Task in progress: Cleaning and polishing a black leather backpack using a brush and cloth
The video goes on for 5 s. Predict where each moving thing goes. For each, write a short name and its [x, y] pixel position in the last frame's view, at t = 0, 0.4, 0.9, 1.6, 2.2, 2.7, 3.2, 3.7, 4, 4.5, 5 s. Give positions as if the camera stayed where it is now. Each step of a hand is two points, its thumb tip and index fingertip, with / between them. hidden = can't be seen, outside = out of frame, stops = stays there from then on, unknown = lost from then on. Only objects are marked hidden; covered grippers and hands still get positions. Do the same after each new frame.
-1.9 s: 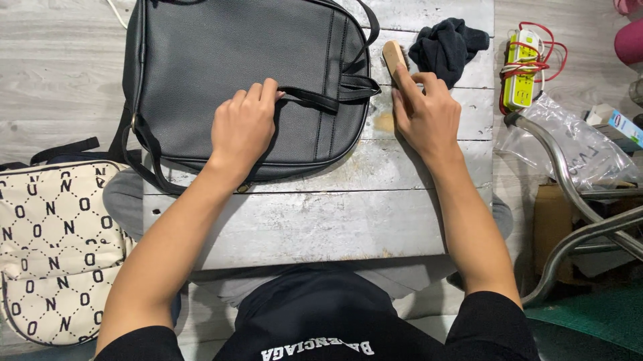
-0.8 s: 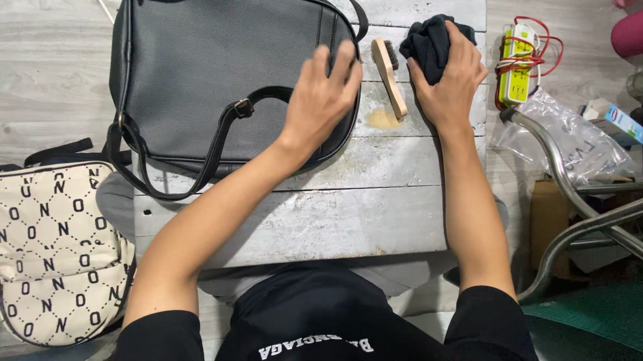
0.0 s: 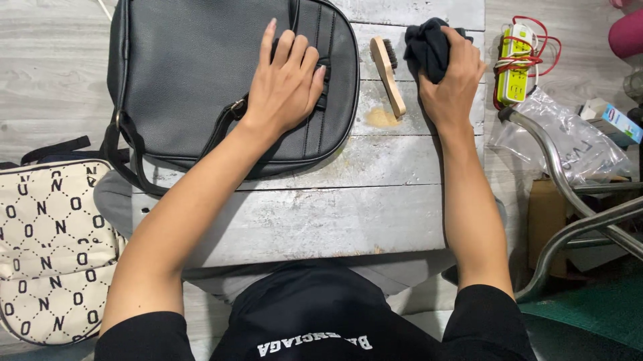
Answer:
black leather backpack: [233, 75] [235, 78] [221, 84] stops
wooden brush: [388, 76] [388, 76] [389, 76] [350, 57] [350, 65] [352, 100] [346, 105] [345, 109] [339, 123] [340, 109] [345, 131]
left hand: [322, 67]/[310, 56] [322, 70]/[310, 59] [311, 89]/[299, 74] [309, 83]/[301, 74] [309, 81]/[303, 69] stops
right hand: [424, 66]/[440, 29] [430, 64]/[450, 28] [376, 87]/[400, 69] [356, 82]/[351, 47] [354, 89]/[353, 54] [361, 118]/[351, 88] [350, 126]/[348, 93] [349, 131]/[350, 97] [343, 141]/[345, 112] [338, 131]/[346, 97] [360, 140]/[342, 124]

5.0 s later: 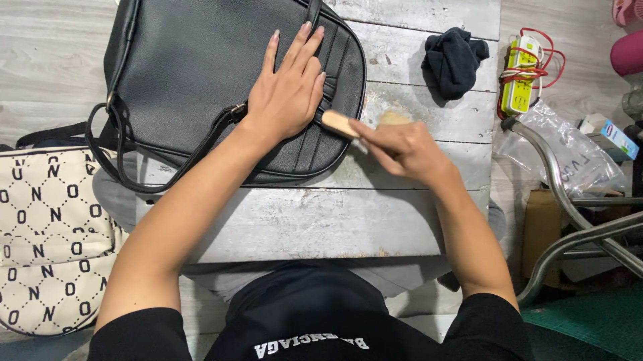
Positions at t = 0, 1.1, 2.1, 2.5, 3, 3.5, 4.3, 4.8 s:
wooden brush: [354, 131] [359, 143] [359, 141] [376, 100] [366, 121] [365, 109] [403, 85] [399, 87]
dark cloth: [453, 62] [453, 62] [453, 62] [453, 62] [453, 62] [453, 62] [453, 62] [432, 53]
left hand: [323, 76]/[313, 66] [322, 76]/[315, 62] [323, 75]/[321, 53] [323, 76]/[321, 54] stops
right hand: [368, 140]/[353, 124] [375, 156]/[357, 140] [378, 155]/[362, 141] [385, 119]/[374, 99] [374, 136]/[364, 117] [378, 128]/[364, 116] [406, 83]/[417, 73] [427, 62]/[430, 32]

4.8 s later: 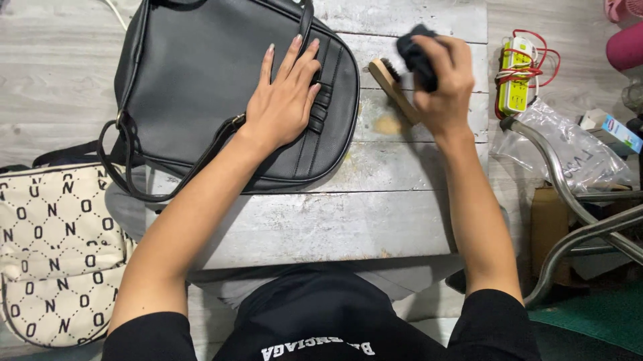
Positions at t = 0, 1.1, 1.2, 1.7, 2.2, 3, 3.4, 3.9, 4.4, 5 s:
black leather backpack: [237, 90] [234, 90] [233, 90] [235, 90] [233, 86] [237, 86] [236, 86] [236, 86] [229, 88] [223, 85]
dark cloth: [420, 56] [355, 66] [350, 86] [340, 116] [347, 89] [461, 80] [431, 65] stops
left hand: [317, 85]/[314, 65] [316, 85]/[314, 61] [315, 84]/[312, 61] [315, 84]/[313, 63] [316, 82]/[314, 59] [322, 159]/[314, 137] [332, 191]/[354, 165] [323, 161]/[329, 158] [312, 171]/[305, 163] [301, 172]/[312, 153]
right hand: [416, 65]/[416, 35] [344, 96]/[336, 77] [334, 112]/[332, 96] [342, 134]/[328, 124] [342, 118]/[332, 104] [479, 78]/[485, 67] [407, 81]/[425, 47] [416, 75]/[435, 48] [421, 73]/[437, 48] [435, 69]/[451, 47]

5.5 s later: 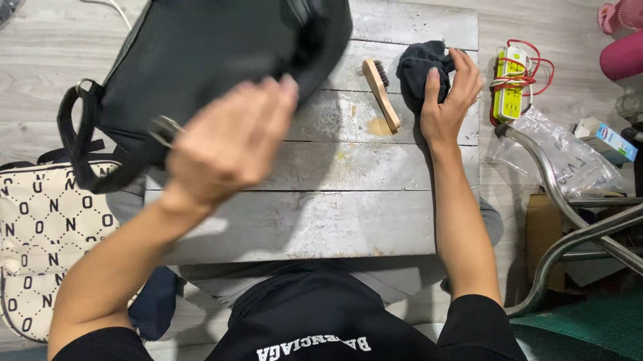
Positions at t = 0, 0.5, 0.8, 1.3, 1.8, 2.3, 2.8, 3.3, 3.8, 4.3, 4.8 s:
black leather backpack: [216, 62] [224, 102] [263, 133] [241, 125] [235, 110] [251, 109] [263, 98] [264, 102] [265, 103] stops
wooden brush: [381, 94] [381, 94] [381, 94] [381, 94] [388, 81] [402, 73] [394, 81] [346, 118] [343, 131] [344, 105] [315, 119]
dark cloth: [424, 72] [424, 70] [424, 69] [427, 63] [409, 74] stops
left hand: [281, 95]/[279, 79] [108, 13]/outside [197, 35]/[202, 20] [137, 54]/[144, 47] [142, 142]/[105, 127] [286, 216]/[291, 161] [343, 175]/[341, 134] [318, 151]/[304, 99] [312, 164]/[289, 83] [315, 167]/[287, 82] [318, 161]/[266, 74]
right hand: [433, 71]/[449, 49] [432, 69]/[450, 47] [430, 69]/[448, 46] [408, 81]/[423, 72] [402, 89]/[403, 87] [419, 79]/[416, 68] [406, 95]/[407, 75] [364, 122]/[357, 106] [360, 143]/[343, 125] [355, 121]/[347, 103] [337, 117]/[326, 103]

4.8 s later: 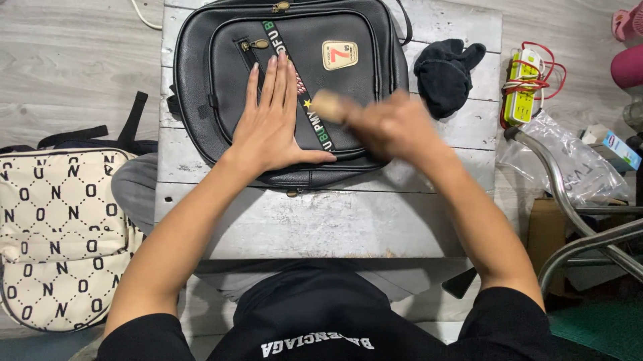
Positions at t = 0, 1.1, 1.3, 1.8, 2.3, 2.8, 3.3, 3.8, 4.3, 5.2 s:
black leather backpack: [289, 95] [314, 96] [313, 98] [314, 98] [313, 96] [317, 95] stops
wooden brush: [342, 112] [307, 80] [312, 59] [332, 39] [288, 47] [304, 60] [326, 72] [316, 88] [293, 134] [314, 153]
left hand: [334, 156]/[287, 64] [236, 71]/[211, 26] [240, 68]/[229, 30] [278, 86]/[269, 78] [219, 50]/[224, 28] [219, 48]/[222, 25] [236, 48]/[219, 27] stops
right hand: [357, 112]/[347, 97] [319, 97]/[308, 61] [323, 76]/[317, 43] [339, 52]/[343, 21] [294, 73]/[285, 37] [317, 72]/[310, 40] [337, 87]/[335, 53] [323, 100]/[321, 70] [311, 135]/[297, 112] [334, 165]/[320, 138]

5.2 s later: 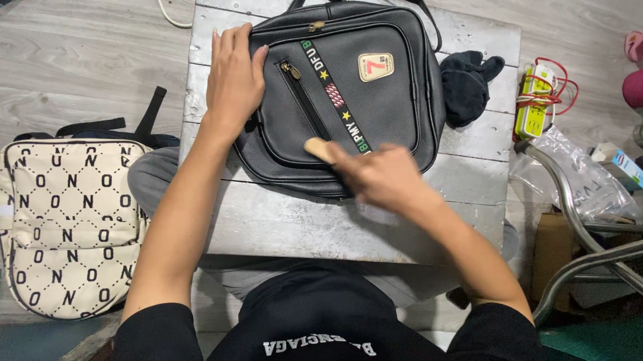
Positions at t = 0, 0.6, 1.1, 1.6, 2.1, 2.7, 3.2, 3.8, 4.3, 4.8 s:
wooden brush: [331, 156] [317, 157] [299, 112] [286, 155] [320, 136] [323, 118] [301, 64] [350, 135] [366, 146] [315, 80]
left hand: [261, 49]/[248, 25] [259, 48]/[247, 23] [261, 55]/[252, 28] [247, 53]/[251, 27] [248, 53]/[250, 26] [262, 50]/[248, 25] stops
right hand: [349, 170]/[337, 142] [326, 168]/[318, 140] [306, 121]/[301, 94] [297, 168]/[292, 135] [330, 147]/[321, 121] [336, 129]/[329, 98] [319, 82]/[306, 48] [360, 151]/[356, 120] [374, 151]/[368, 126] [330, 89]/[320, 57]

